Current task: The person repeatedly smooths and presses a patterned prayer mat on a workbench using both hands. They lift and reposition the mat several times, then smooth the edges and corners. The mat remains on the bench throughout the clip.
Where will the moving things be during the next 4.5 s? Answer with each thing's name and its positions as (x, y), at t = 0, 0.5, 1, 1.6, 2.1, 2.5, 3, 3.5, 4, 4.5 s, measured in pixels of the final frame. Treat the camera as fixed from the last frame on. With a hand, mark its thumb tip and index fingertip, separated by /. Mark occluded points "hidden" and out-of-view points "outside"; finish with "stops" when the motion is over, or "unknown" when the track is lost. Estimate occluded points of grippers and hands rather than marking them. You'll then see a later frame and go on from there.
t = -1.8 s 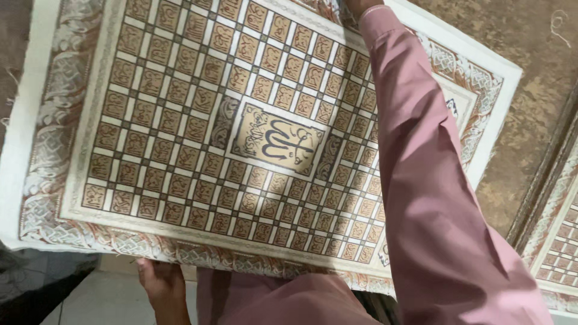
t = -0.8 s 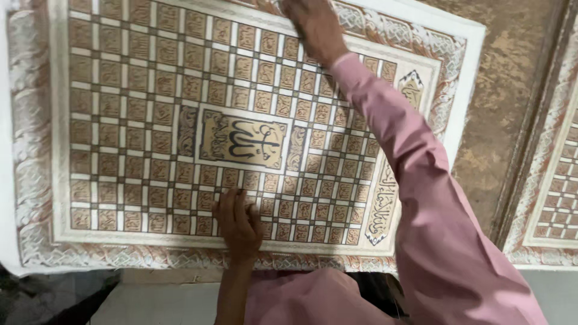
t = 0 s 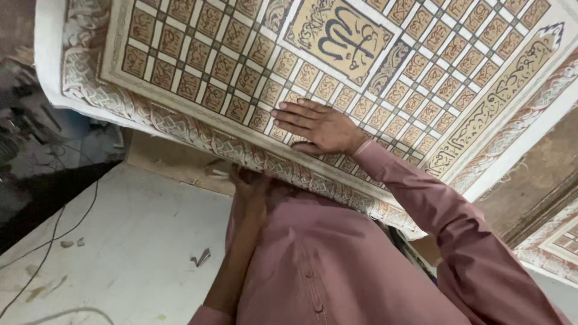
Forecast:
patterned prayer mat with calligraphy and white edge: (336, 41) (341, 47) (342, 44) (345, 41) (353, 38) (344, 33) (343, 24) (339, 23) (346, 30) (356, 35)
left hand: (268, 170)/(234, 162) (276, 169)/(270, 152) (279, 165)/(274, 149) (212, 149)/(183, 136) (228, 112)/(203, 84) (214, 118)/(168, 105) (262, 103)/(227, 73) (226, 63)/(173, 49) (249, 56)/(216, 24) (231, 99)/(210, 72)
right hand: (292, 149)/(276, 121) (296, 143)/(279, 114) (296, 136)/(280, 106) (256, 193)/(242, 159) (294, 165)/(296, 123) (277, 142)/(273, 103) (278, 130)/(279, 90) (281, 131)/(280, 90) (280, 129)/(279, 92) (285, 158)/(275, 126)

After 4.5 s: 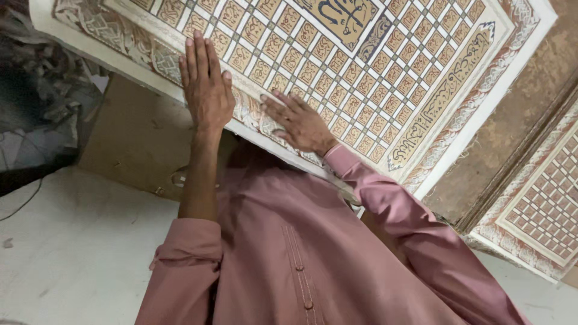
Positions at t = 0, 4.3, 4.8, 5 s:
patterned prayer mat with calligraphy and white edge: (343, 18) (270, 32) (264, 30) (265, 28)
left hand: (226, 67)/(208, 38) (191, 95)/(163, 64) (187, 92)/(160, 60) (189, 91)/(161, 58)

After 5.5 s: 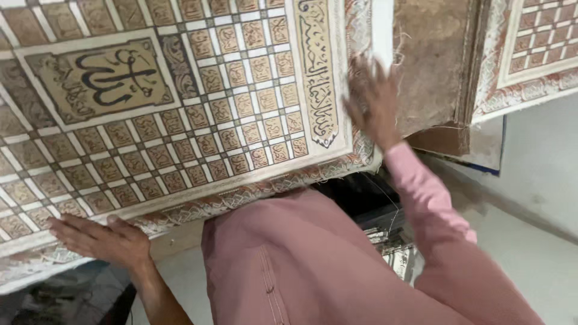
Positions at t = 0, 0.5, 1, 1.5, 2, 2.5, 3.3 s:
patterned prayer mat with calligraphy and white edge: (99, 79) (116, 74) (93, 77) (112, 52) (107, 47) (112, 44) (132, 41)
left hand: (108, 215)/(64, 213) (100, 211)/(54, 209) (180, 107)/(137, 84) outside outside outside outside
right hand: (341, 100)/(349, 79) (331, 173)/(332, 141) (345, 96)/(352, 52) outside outside outside outside

